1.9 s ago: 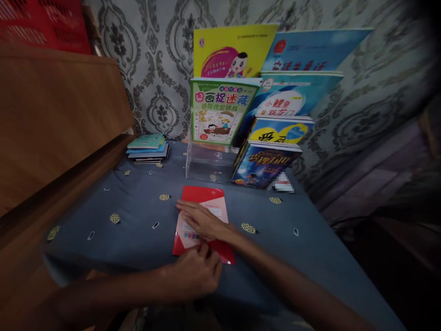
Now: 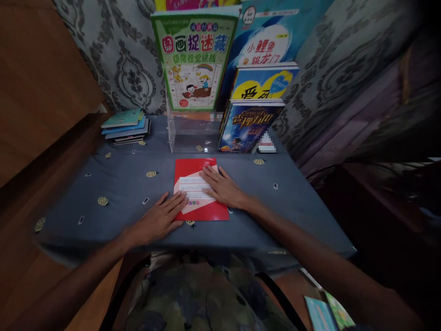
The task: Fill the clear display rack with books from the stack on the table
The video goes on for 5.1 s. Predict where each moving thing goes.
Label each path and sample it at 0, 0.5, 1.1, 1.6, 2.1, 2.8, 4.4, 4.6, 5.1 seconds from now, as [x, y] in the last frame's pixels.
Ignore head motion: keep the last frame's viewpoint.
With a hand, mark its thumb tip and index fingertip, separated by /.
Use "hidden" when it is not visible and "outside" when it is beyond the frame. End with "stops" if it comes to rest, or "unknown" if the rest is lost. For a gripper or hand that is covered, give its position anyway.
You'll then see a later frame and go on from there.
red picture puzzle book: [198, 188] [205, 215] [207, 151] [202, 140] [189, 39] [195, 66] stops
teal and white Journey to the West book: [123, 120] [123, 120] [123, 120] [123, 120] [123, 120] [123, 120] [121, 121] [121, 123] [149, 182]
right hand: [202, 189]/[198, 173] [225, 251]/[207, 235] [222, 156]/[217, 155] [219, 152]/[213, 154] [217, 61]/[211, 57] [230, 34]/[227, 7] [194, 181]/[185, 177] stops

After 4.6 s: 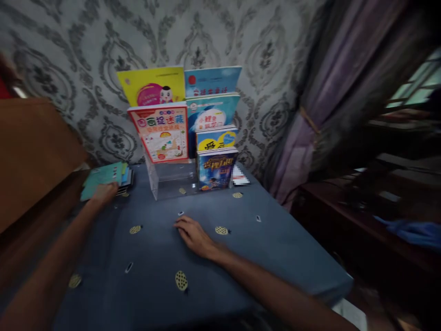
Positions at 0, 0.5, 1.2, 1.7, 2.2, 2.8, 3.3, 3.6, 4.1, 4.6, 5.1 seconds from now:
teal and white Journey to the West book: [102, 180] [127, 243] [154, 259] [153, 260] [158, 300] [155, 282] [166, 246] [172, 251] [173, 250] [171, 249] [173, 254]
left hand: [113, 191]/[116, 191] [142, 269]/[147, 269] [195, 291]/[194, 267] [151, 266]/[154, 244] outside/[147, 278] [119, 299]/[137, 270] [146, 228]/[146, 223] [150, 232]/[151, 217] [153, 232]/[154, 219] [163, 252]/[153, 235] [153, 237]/[154, 230]
right hand: [179, 230]/[170, 230] [176, 229]/[166, 230] [149, 228]/[151, 212] [173, 257]/[166, 235] outside/[179, 291] [189, 266]/[177, 256] [183, 224]/[190, 232] [172, 233]/[166, 225] [183, 224]/[180, 211] [187, 278]/[182, 249] [198, 244]/[196, 220]

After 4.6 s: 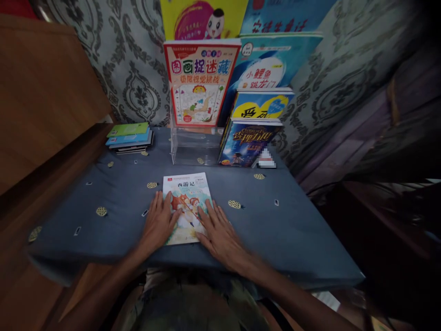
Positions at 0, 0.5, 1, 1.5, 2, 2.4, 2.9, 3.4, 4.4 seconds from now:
teal and white Journey to the West book: [188, 207] [192, 208] [189, 195] [197, 108] [198, 71] [195, 74] [202, 77] [201, 76] [199, 87]
left hand: [179, 208]/[170, 192] [174, 192]/[174, 187] [159, 193]/[169, 183] [165, 115]/[164, 119] [172, 84]/[173, 79] [169, 80]/[169, 74] [179, 80]/[182, 75] [177, 82]/[181, 77] [142, 131]/[139, 126]
right hand: [197, 233]/[196, 209] [215, 208]/[215, 188] [215, 204]/[212, 191] [225, 125]/[218, 118] [227, 92]/[224, 87] [218, 90]/[215, 76] [246, 39]/[244, 7] [240, 36]/[226, 29] [216, 139]/[200, 123]

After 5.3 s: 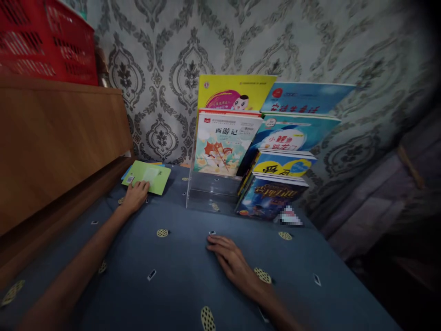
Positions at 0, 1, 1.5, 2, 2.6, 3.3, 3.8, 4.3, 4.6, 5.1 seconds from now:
small book with lime green back: [147, 177] [177, 254] [216, 279] [212, 277] [218, 306] [242, 265] [227, 211] [220, 160] [216, 169] [214, 174]
left hand: [146, 193]/[149, 186] [154, 262]/[172, 257] unknown
right hand: [217, 254]/[207, 248] [208, 261]/[198, 247] [195, 258]/[193, 235] [223, 308]/[213, 291] outside [249, 264]/[238, 252] [242, 215]/[236, 215] [238, 169]/[234, 171] [232, 173]/[230, 157] [227, 185]/[234, 164]

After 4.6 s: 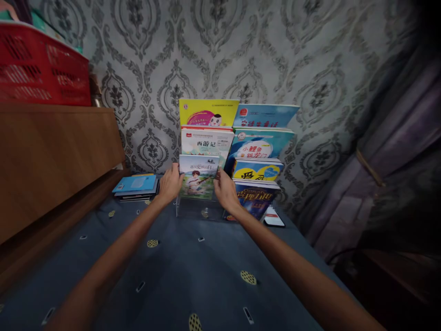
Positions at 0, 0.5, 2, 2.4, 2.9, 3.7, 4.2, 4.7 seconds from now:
small book with bright blue back: [136, 184] [134, 184] [191, 302] [196, 288] [191, 285] [204, 176] [200, 179] [198, 180]
left hand: [182, 174]/[180, 169] [156, 196]/[149, 183] outside [174, 314]/[188, 290] [168, 247]/[177, 246] [182, 174]/[180, 174] [183, 179]/[179, 177] [169, 187]/[167, 179]
right hand: [215, 180]/[213, 166] [211, 192]/[216, 172] [167, 264]/[165, 242] outside/[204, 297] [215, 286]/[201, 268] [223, 176]/[219, 172] [215, 188]/[213, 179] [212, 194]/[213, 179]

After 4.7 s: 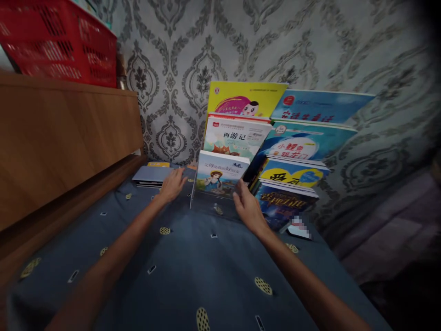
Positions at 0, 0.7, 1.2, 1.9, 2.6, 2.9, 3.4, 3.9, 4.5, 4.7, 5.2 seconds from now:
plain gray book: [151, 174] [155, 184] [168, 230] [197, 229] [211, 233] [223, 185] [221, 174] stops
small black book: hidden [160, 175] [160, 175] [160, 175] [160, 175] [160, 175] [160, 175] [156, 176] [163, 223] [189, 277] [201, 264]
left hand: [186, 178]/[185, 169] [158, 197]/[164, 195] [159, 250]/[173, 247] [183, 226]/[169, 237] [191, 235]/[186, 235] [199, 185]/[190, 191] [195, 176]/[195, 177] [167, 184]/[165, 175] [154, 239]/[170, 227] [170, 309]/[196, 291] [174, 244]/[183, 242]
right hand: [234, 192]/[236, 176] [204, 240]/[202, 219] [194, 257]/[187, 240] [232, 237]/[215, 255] [231, 246]/[227, 255] [243, 196]/[240, 204] [240, 182]/[242, 167] [221, 226]/[217, 210] [201, 250]/[191, 236] [174, 272]/[162, 251] [228, 273]/[208, 261]

